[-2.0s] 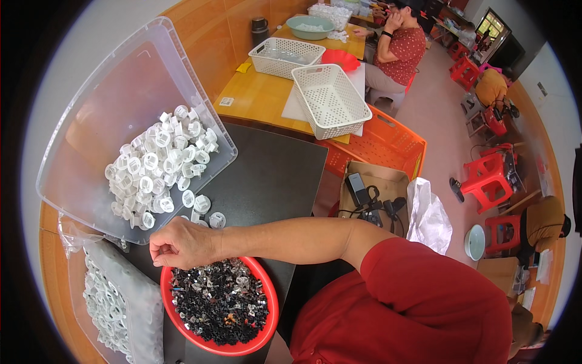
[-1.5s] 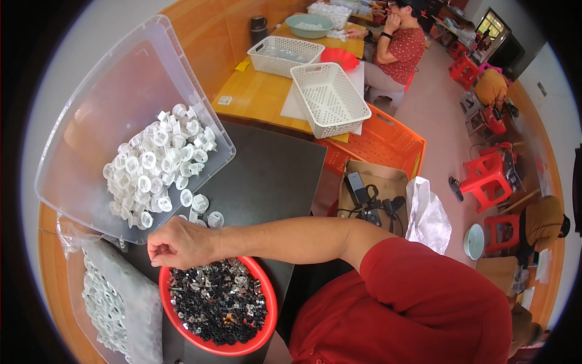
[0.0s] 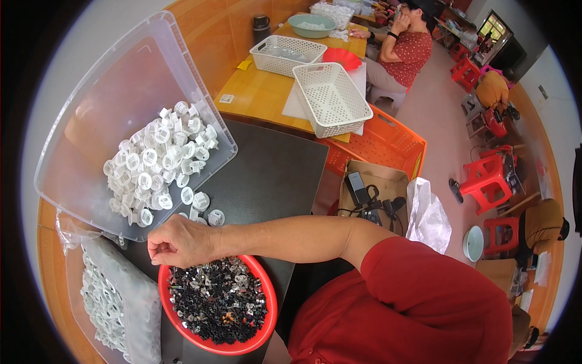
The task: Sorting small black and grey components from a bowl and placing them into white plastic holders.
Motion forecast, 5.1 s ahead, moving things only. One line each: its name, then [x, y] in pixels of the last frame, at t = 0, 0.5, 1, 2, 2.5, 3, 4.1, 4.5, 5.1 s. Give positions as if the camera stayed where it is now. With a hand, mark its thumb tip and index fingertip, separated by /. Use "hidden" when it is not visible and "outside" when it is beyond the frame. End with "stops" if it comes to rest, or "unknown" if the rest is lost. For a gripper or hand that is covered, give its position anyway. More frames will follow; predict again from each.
white round plastic holder: hidden hidden hidden hidden hidden hidden [176, 308] [177, 281] [159, 273]

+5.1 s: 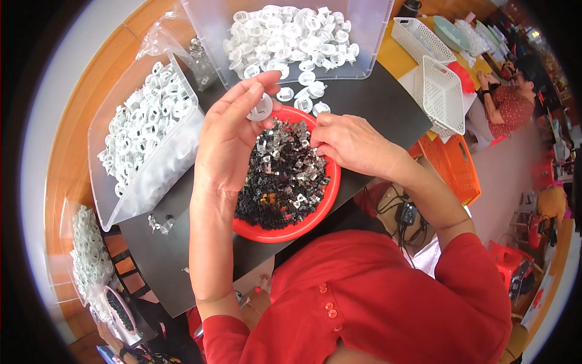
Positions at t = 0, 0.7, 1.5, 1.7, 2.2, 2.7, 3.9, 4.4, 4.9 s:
white round plastic holder: [259, 107] [224, 115] [217, 118] [215, 121] [214, 120] [230, 127] [263, 106] [265, 99] [262, 100]
left hand: [256, 84]/[274, 78] [218, 87]/[239, 78] [216, 87]/[234, 76] [214, 86]/[233, 76] [216, 84]/[236, 77] [259, 109]/[262, 108] [261, 105]/[260, 92] [253, 99]/[265, 92] [248, 99]/[262, 90]
right hand: [321, 150]/[320, 144] [273, 171]/[273, 167] [251, 198]/[253, 193] [246, 208]/[246, 199] [248, 171]/[246, 167] [269, 102]/[265, 98] [275, 104]/[282, 93] stops

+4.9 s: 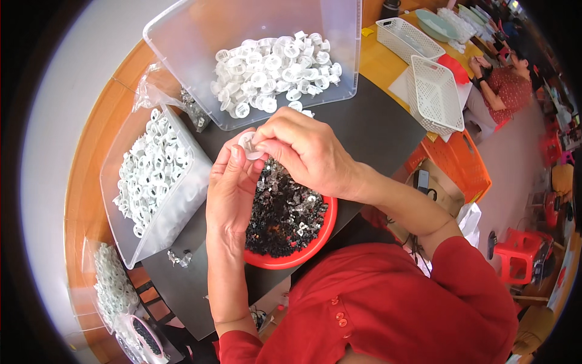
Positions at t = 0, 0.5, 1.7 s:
white round plastic holder: [250, 146] [246, 142] [210, 132]
small grey metal clip: [253, 146] [248, 141] [212, 132]
left hand: [237, 146]/[250, 133] [242, 146]/[242, 122] [203, 145]/[198, 113]
right hand: [265, 150]/[266, 141] [258, 134]/[256, 133] [299, 235]/[303, 235]

